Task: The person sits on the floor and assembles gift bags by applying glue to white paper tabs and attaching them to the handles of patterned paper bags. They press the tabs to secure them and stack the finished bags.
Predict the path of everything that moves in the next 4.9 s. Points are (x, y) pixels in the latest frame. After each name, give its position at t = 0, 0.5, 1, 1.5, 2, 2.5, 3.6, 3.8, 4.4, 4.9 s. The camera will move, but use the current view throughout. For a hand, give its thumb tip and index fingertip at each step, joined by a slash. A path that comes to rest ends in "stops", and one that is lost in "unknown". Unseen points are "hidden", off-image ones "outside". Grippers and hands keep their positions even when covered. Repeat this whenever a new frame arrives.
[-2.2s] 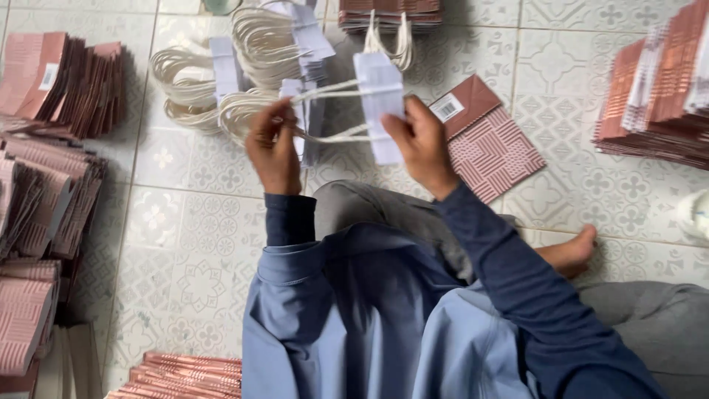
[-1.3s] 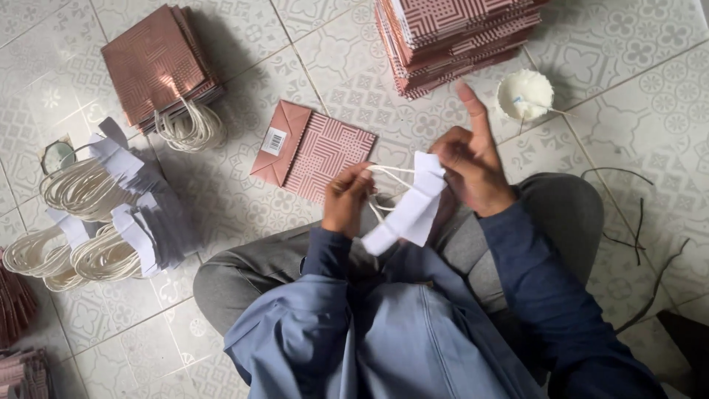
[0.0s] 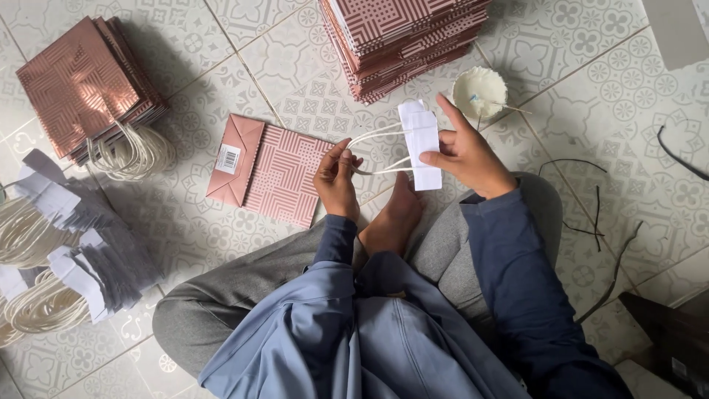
white cord handle with paper tab: (401, 147) (391, 132) (389, 126) (384, 127) (384, 127) (384, 127) (384, 127) (384, 127) (384, 127) (359, 127)
thin glue applicator stick: (498, 104) (498, 104) (498, 96) (509, 83) (492, 96) (411, 109) (416, 132) (403, 108) (416, 135) (439, 82)
left hand: (347, 152)/(348, 141) (345, 145)/(343, 133) (386, 154)/(375, 122) (386, 147)/(373, 115) (385, 149)/(370, 119) (391, 149)/(375, 119) (393, 148)/(377, 120) (393, 149)/(377, 121) (391, 150)/(375, 121) (356, 143)/(336, 120)
right hand: (422, 155)/(440, 94) (504, 104)/(524, 75) (511, 99)/(514, 87) (534, 82)/(533, 77) (514, 95)/(511, 86) (423, 103)/(420, 97) (424, 125)/(416, 127) (415, 106)/(405, 107) (426, 127)/(417, 126) (472, 73)/(470, 73)

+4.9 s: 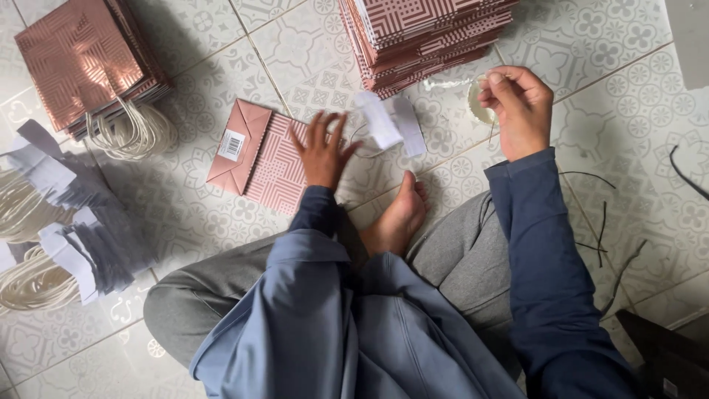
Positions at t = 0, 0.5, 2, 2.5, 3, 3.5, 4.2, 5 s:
white cord handle with paper tab: (369, 123) (318, 98) stops
thin glue applicator stick: (456, 83) (426, 105) (435, 158) (438, 150) (437, 133) (425, 135) (517, 112) (511, 115)
left hand: (363, 139)/(345, 114) (336, 113)/(328, 86) (400, 146)/(391, 119) (400, 147)/(391, 119) (400, 146)/(391, 118) (400, 146)/(390, 119) (399, 147)/(388, 121) (393, 148)/(396, 135)
right hand: (493, 77)/(490, 76) (446, 98)/(442, 92) (454, 166)/(444, 163) (463, 156)/(453, 153) (459, 142)/(450, 137) (445, 139)/(437, 140) (541, 131)/(535, 126) (416, 153)/(419, 135)

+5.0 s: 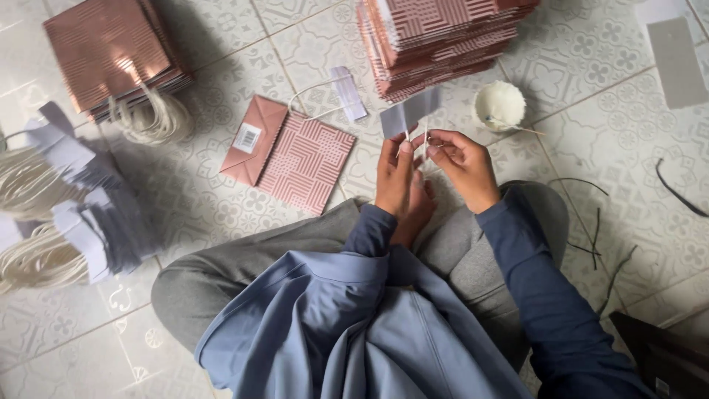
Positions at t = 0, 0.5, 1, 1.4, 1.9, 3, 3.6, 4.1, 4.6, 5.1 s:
pink patterned paper gift bag: (288, 154) (288, 154) (288, 154) (285, 147) (272, 145) (273, 136) (277, 135) (280, 137) stops
white cord handle with paper tab: (413, 127) (359, 152) (392, 121) (368, 189) (349, 163) (342, 161) (344, 161) (345, 164) stops
left hand: (406, 143)/(408, 132) (351, 164)/(367, 163) (339, 194)/(317, 160) (322, 176)/(309, 152) (307, 164)/(303, 150) (309, 152)/(306, 142) (316, 154)/(313, 145) (323, 155)/(316, 146) (327, 161)/(316, 147) (332, 164)/(315, 147)
right hand: (428, 148)/(430, 132) (376, 160)/(381, 147) (401, 134)/(407, 118) (379, 182)/(374, 175) (367, 156)/(363, 151) (351, 145)/(349, 146) (353, 144)/(349, 149) (353, 146)/(350, 150) (356, 148)/(346, 147) (363, 149)/(348, 149)

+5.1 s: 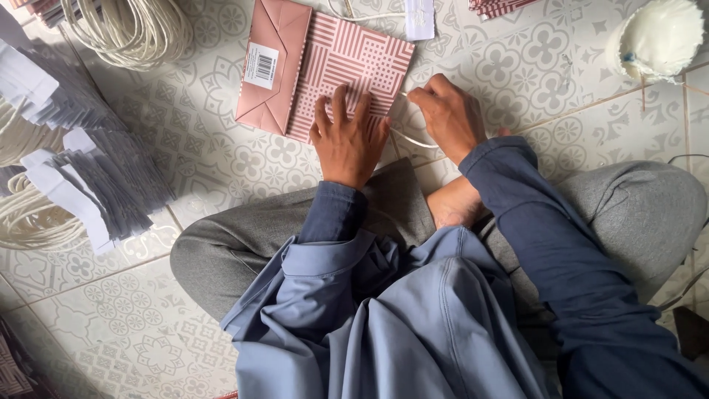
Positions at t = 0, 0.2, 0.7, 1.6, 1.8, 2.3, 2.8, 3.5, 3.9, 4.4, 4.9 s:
pink patterned paper gift bag: (323, 78) (323, 78) (327, 78) (323, 73) (318, 74) (319, 88) (322, 82) (292, 44) (310, 63) (317, 79) (320, 86)
white cord handle with paper tab: (402, 13) (402, 13) (402, 13) (402, 13) (402, 13) (402, 13) outside outside outside (542, 30) (535, 65)
white cord handle with paper tab: (411, 120) (412, 120) (416, 120) (420, 123) (421, 122) (418, 125) (419, 120) (452, 83) (442, 75) stops
left hand: (388, 121)/(367, 94) (393, 117)/(368, 96) (395, 109)/(396, 66) (421, 76)/(416, 33) (421, 75)/(415, 31) (340, 72)/(346, 41) (316, 50)/(312, 8) (251, 69)/(243, 81) (360, 78)/(357, 34) (393, 75)/(387, 32) (409, 121)/(396, 89)
right hand: (432, 101)/(412, 100) (435, 103)/(414, 100) (431, 99)/(414, 95) (429, 96)/(426, 96) (434, 88)/(427, 82) (448, 89)/(435, 69) outside outside outside (571, 25)/(587, 11) (562, 66)/(568, 52)

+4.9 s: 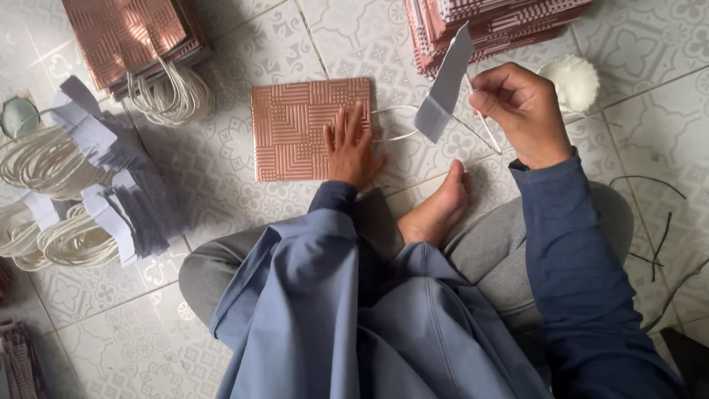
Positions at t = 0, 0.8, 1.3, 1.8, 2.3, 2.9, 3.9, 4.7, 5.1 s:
white cord handle with paper tab: (454, 98) (399, 150) (386, 139) (380, 149) (381, 152) (382, 152) (391, 156) (397, 154) (402, 145)
white cord handle with paper tab: (395, 123) (364, 115) (365, 120) (371, 124) (376, 128) (379, 130) (393, 130) (398, 133) (398, 133)
left hand: (387, 154)/(374, 130) (345, 143)/(351, 114) (345, 148)/(354, 118) (349, 151)/(357, 119) (351, 153)/(358, 120) (355, 154)/(361, 120) (374, 148)/(356, 115) (369, 105)/(360, 79) (370, 105)/(360, 79)
right hand: (470, 96)/(475, 87) (410, 140)/(409, 135) (400, 118)/(397, 114) (387, 125)/(391, 128) (391, 128)/(390, 133) (395, 126)/(394, 130) (393, 127)/(394, 131) (393, 125)/(387, 125) (442, 126)/(418, 120)

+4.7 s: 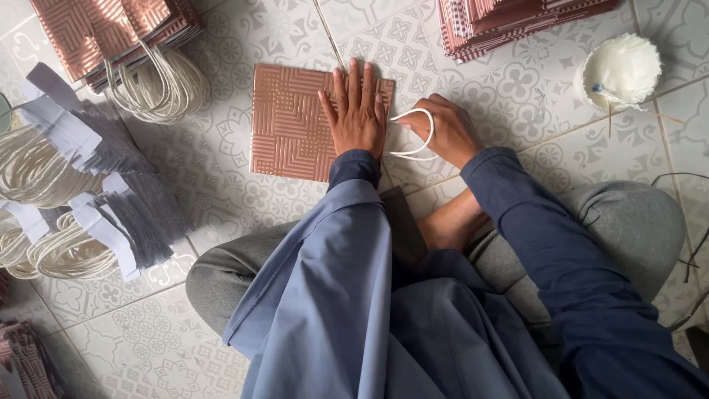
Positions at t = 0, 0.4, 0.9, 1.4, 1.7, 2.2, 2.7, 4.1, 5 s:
pink patterned paper gift bag: (320, 123) (319, 124) (319, 122) (313, 121) (312, 118) (314, 130) (310, 120) (318, 127) (308, 103)
white cord handle with paper tab: (410, 153) (414, 142) (413, 149) (414, 138) (414, 138) (414, 138) (414, 138) (401, 157) (376, 194)
white cord handle with paper tab: (412, 132) (412, 132) (413, 141) (414, 133) (414, 133) (414, 133) (414, 133) (403, 152) (380, 189)
left hand: (378, 97)/(367, 65) (379, 96)/(368, 65) (380, 96)/(368, 64) (377, 97)/(368, 66) (379, 100)/(367, 70) (345, 99)/(348, 66) (372, 99)/(360, 62) (334, 195)/(332, 184) (323, 193)/(289, 169)
right hand: (406, 121)/(399, 122) (462, 122)/(434, 114) (432, 166)/(435, 171) (348, 109)/(352, 71) (356, 109)/(355, 74) (408, 69)/(401, 48) (326, 106)/(323, 72) (377, 85)/(369, 73) (397, 107)/(386, 73)

